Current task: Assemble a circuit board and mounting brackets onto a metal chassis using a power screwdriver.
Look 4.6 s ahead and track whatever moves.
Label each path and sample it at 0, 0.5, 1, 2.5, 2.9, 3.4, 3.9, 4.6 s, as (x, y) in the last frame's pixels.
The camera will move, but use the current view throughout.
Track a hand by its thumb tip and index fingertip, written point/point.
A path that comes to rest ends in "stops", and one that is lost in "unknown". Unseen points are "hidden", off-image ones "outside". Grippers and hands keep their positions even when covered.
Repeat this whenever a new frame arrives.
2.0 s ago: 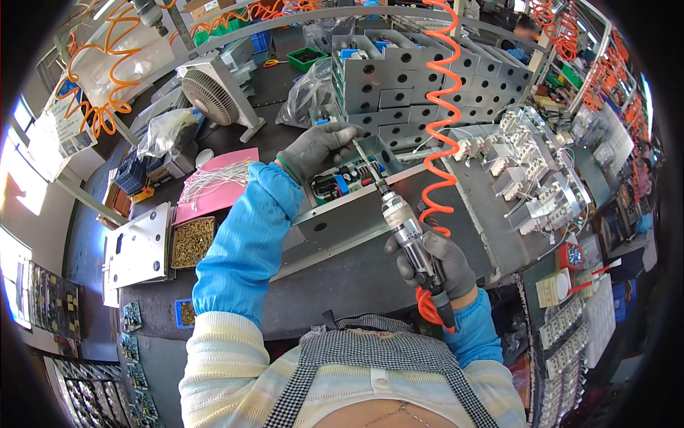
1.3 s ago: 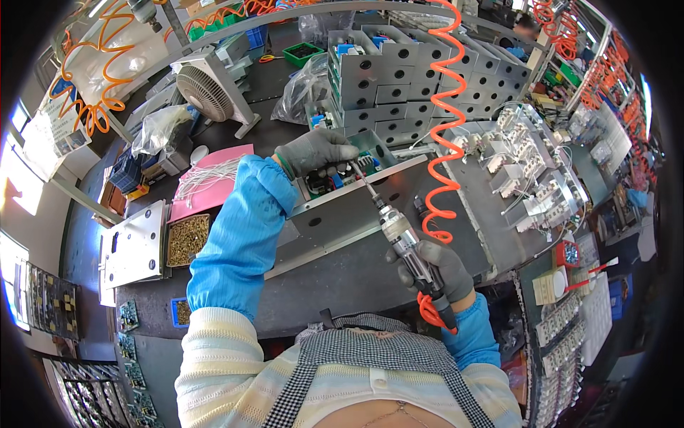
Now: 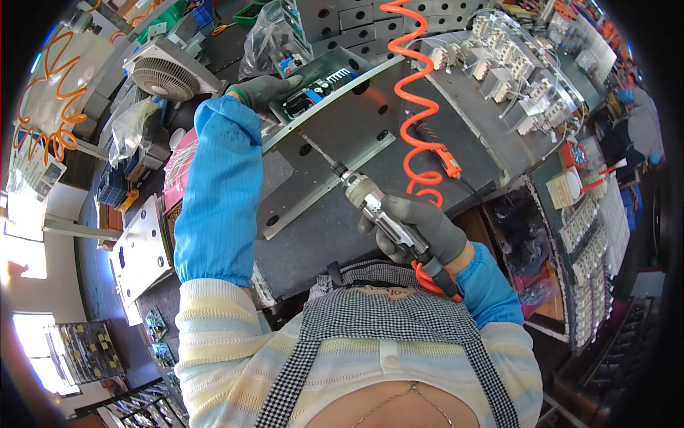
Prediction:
silver pneumatic screwdriver: (387, 220) (396, 230) (404, 205) (491, 144) hidden hidden hidden (486, 137)
metal chassis with circuit board: (326, 139) (330, 139) (322, 134) (341, 126) (371, 126) (370, 137) (385, 121) (385, 121)
heat sink module with white terminals and wire: (440, 52) (440, 52) (440, 52) (440, 52) (440, 52) (440, 52) (440, 49) (349, 98)
left hand: (300, 79)/(297, 92) (300, 81)/(300, 93) (279, 85)/(289, 91) (286, 104)/(290, 107) (311, 155)/(318, 136) (366, 197)/(368, 177) (375, 165)/(363, 140) (351, 148)/(300, 145)
right hand: (389, 198)/(364, 214) (382, 205)/(361, 219) (376, 184)/(366, 207) (482, 154)/(478, 152) (424, 91)/(427, 89) (419, 69)/(421, 67) (426, 68)/(425, 68) (351, 128)/(343, 111)

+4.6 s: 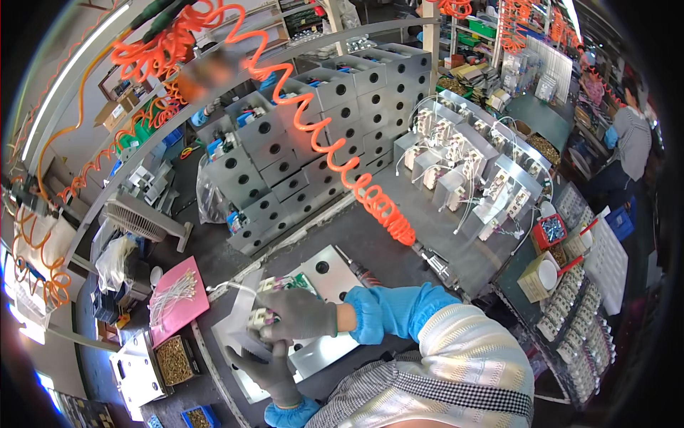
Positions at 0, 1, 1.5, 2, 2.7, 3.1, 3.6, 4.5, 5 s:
metal chassis with circuit board: (310, 305) (259, 323) (252, 332) (256, 336) (275, 349) (282, 341) (286, 345) (292, 340) (294, 338)
heat sink module with white terminals and wire: (256, 314) (209, 421) (262, 381) stops
left hand: (277, 340)/(235, 339) (234, 416)/(215, 412) (245, 387)/(256, 377) (222, 370)/(217, 357) (147, 351)/(160, 341) (242, 374)/(242, 374) (235, 387)/(236, 389) stops
right hand: (269, 331)/(263, 310) (302, 337)/(280, 327) (321, 336)/(292, 327) (311, 354)/(279, 349) (303, 363)/(281, 355) (308, 363)/(285, 358) (308, 353)/(293, 324) (362, 293)/(359, 295) (363, 294)/(356, 289)

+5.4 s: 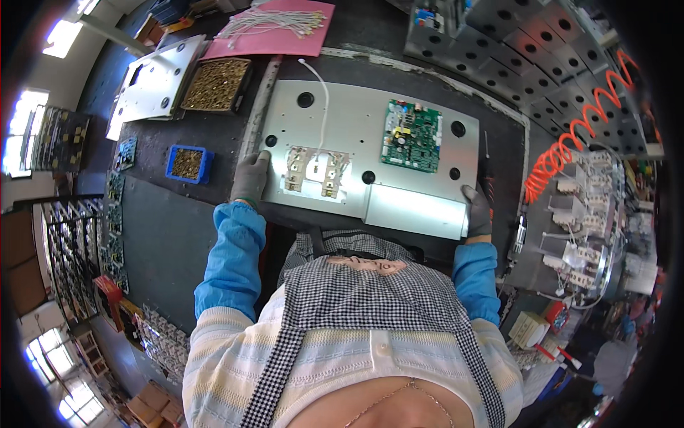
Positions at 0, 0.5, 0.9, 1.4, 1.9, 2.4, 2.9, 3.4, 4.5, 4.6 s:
left hand: (266, 151)/(266, 156) (271, 150)/(272, 155) (271, 150)/(271, 155) (271, 149)/(270, 154) (271, 147)/(271, 153) (273, 149)/(272, 151) (278, 146)/(276, 148) (243, 82)/(228, 68) (252, 121)/(261, 116) (258, 131)/(267, 125)
right hand: (466, 188)/(461, 173) (467, 190)/(461, 176) (468, 191)/(460, 177) (469, 190)/(461, 177) (471, 188)/(462, 176) (473, 185)/(471, 175) (281, 222)/(279, 210) (280, 225)/(284, 224) stops

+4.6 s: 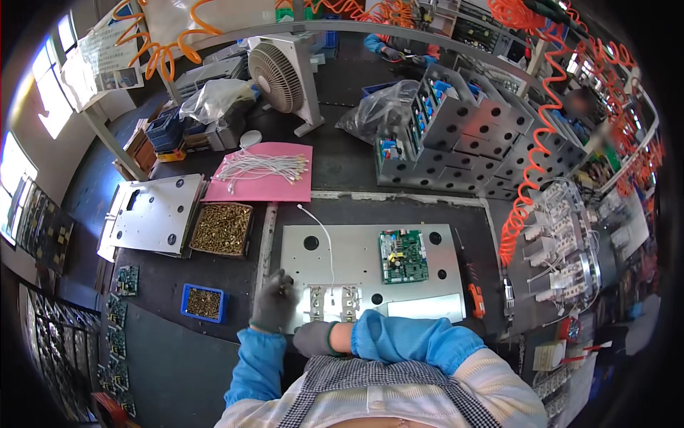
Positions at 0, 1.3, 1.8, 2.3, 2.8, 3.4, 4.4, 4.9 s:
silver pneumatic screwdriver: (508, 296) (508, 296) (508, 296) (505, 273) (325, 282) (289, 268) (293, 267) (296, 273)
left hand: (274, 274)/(280, 269) (296, 289)/(294, 282) (298, 288)/(296, 280) (298, 288)/(296, 279) (307, 291)/(307, 282) (311, 290)/(313, 282) (306, 288)/(303, 279) (302, 287)/(301, 281)
right hand: (306, 351)/(310, 348) (493, 269)/(497, 253) (496, 288)/(511, 278) (506, 276)/(504, 269) (356, 253)/(351, 225) (317, 255)/(316, 232) (312, 243)/(315, 221) (307, 256)/(309, 233)

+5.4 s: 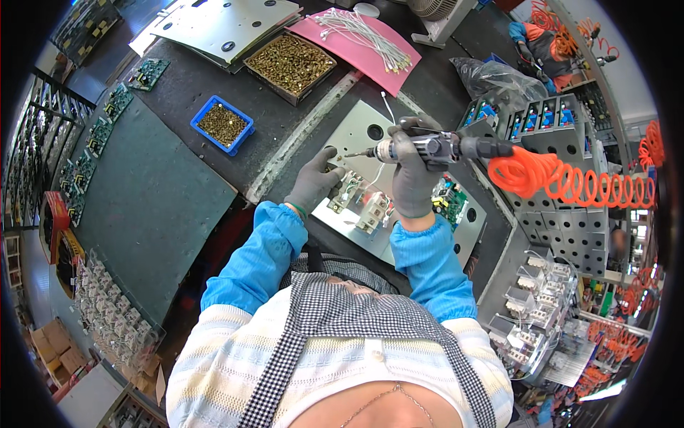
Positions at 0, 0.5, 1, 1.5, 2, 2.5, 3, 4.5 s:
silver pneumatic screwdriver: (425, 149) (428, 154) (432, 159) (427, 155) (409, 143) (390, 125) (426, 131) (456, 198)
left hand: (344, 172)/(337, 154) (343, 168)/(342, 157) (344, 169)/(343, 166) (344, 169)/(342, 161) (334, 165)/(338, 157) (331, 160)/(335, 156) (322, 150)/(331, 153) (319, 155)/(331, 150)
right hand: (398, 137)/(417, 117) (408, 141)/(427, 120) (408, 146)/(426, 125) (401, 142)/(418, 121) (375, 141)/(389, 120) (357, 128)/(369, 109) (395, 121)/(410, 98) (432, 193)/(446, 178)

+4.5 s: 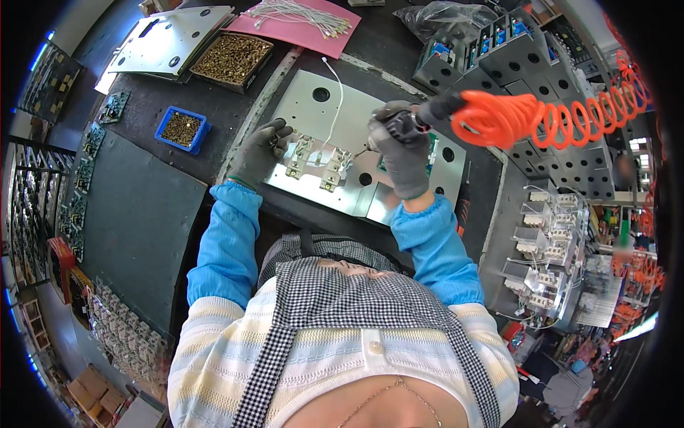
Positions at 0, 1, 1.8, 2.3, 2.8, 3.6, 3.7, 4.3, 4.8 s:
silver pneumatic screwdriver: (404, 126) (474, 146) (437, 181) (405, 191) (397, 185) (406, 174) (397, 167) (347, 148) (353, 156)
metal chassis with circuit board: (363, 150) (363, 150) (363, 150) (363, 150) (363, 150) (363, 150) (363, 150) (326, 145) (312, 148)
left hand: (271, 129)/(283, 122) (313, 161)/(325, 160) (328, 208)/(335, 208) (319, 213)/(330, 207) (318, 207)/(325, 202) (299, 178)/(308, 189) (294, 176)/(302, 187) (260, 174)/(267, 181) (271, 191)/(274, 196)
right hand: (373, 126)/(386, 108) (450, 135)/(463, 108) (414, 175)/(425, 152) (369, 194)/(380, 169) (363, 193)/(373, 165) (388, 162)/(403, 135) (380, 153)/(393, 127) (312, 146)/(328, 121) (325, 151)/(342, 117)

